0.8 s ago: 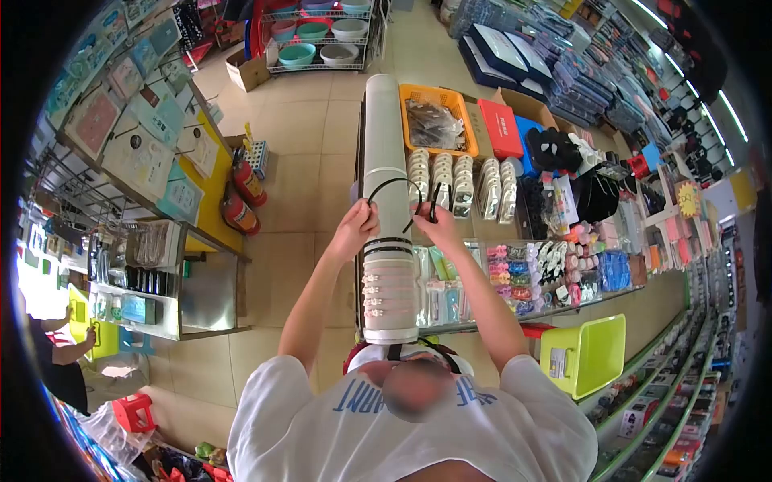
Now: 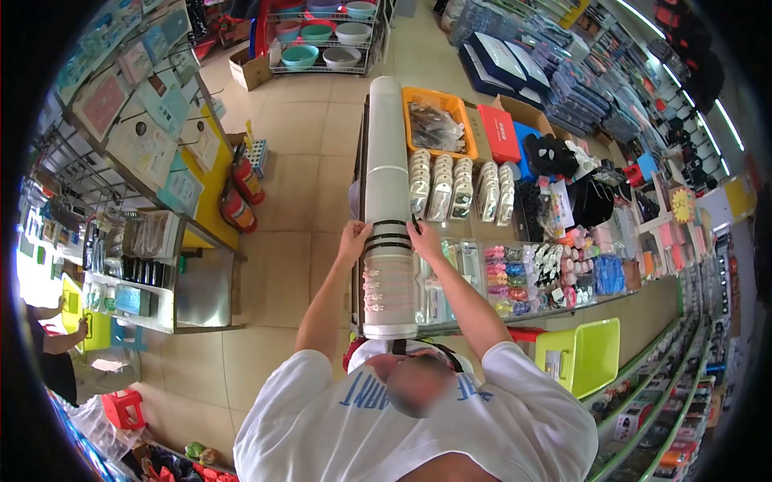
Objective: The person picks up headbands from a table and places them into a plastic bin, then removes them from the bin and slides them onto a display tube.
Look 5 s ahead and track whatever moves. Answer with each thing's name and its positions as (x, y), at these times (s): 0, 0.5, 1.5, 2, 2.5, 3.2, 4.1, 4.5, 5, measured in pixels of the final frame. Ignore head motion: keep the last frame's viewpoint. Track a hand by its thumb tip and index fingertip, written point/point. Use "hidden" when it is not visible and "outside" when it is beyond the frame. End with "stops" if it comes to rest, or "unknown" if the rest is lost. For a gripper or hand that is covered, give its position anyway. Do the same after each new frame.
black headband: (416, 224) (418, 227) (400, 226) (406, 212) (391, 222) (387, 222) (390, 216) (390, 216) hidden
left hand: (370, 226)/(366, 226) (371, 231)/(367, 234) (377, 250)/(385, 237) (387, 227)/(389, 225) (378, 219)/(377, 215) (379, 219)/(365, 219) (417, 408)/(417, 403) (489, 373)/(487, 376) (585, 375)/(583, 373)
right hand: (407, 226)/(411, 231) (404, 228)/(415, 228) (434, 239)/(437, 241) (442, 223)/(442, 226) (420, 230)/(420, 232) (407, 220)/(409, 222) (479, 422)/(476, 424) (517, 435)/(513, 435) (592, 404)/(590, 402)

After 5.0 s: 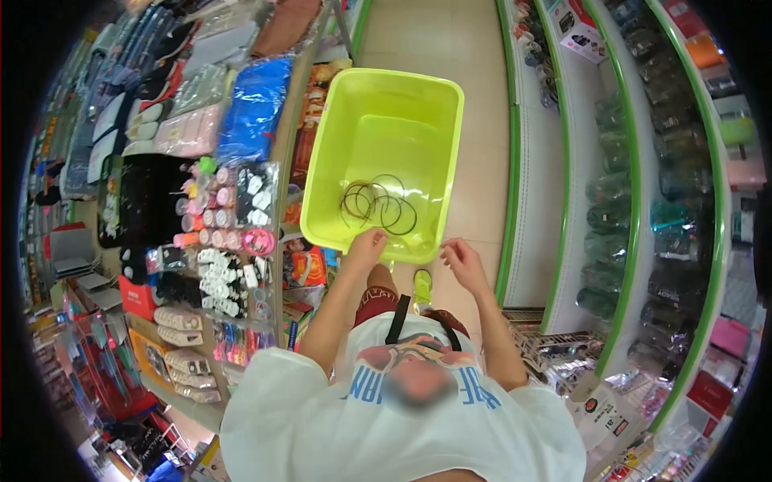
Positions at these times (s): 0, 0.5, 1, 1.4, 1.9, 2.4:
black headband: (398, 214) (399, 211) (394, 196) (401, 182) (464, 199) (507, 212)
black headband: (364, 201) (364, 201) (359, 202) (363, 197) (386, 210) (387, 211)
left hand: (383, 241)/(383, 236) (378, 199)/(379, 195) (376, 201)/(376, 197) (380, 201)/(378, 197) (381, 208)/(374, 215) (396, 238)/(388, 241)
right hand: (447, 249)/(444, 248) (405, 226)/(409, 229) (402, 209)/(406, 219) (408, 214)/(417, 218) (457, 221)/(461, 218) (498, 232)/(496, 232)

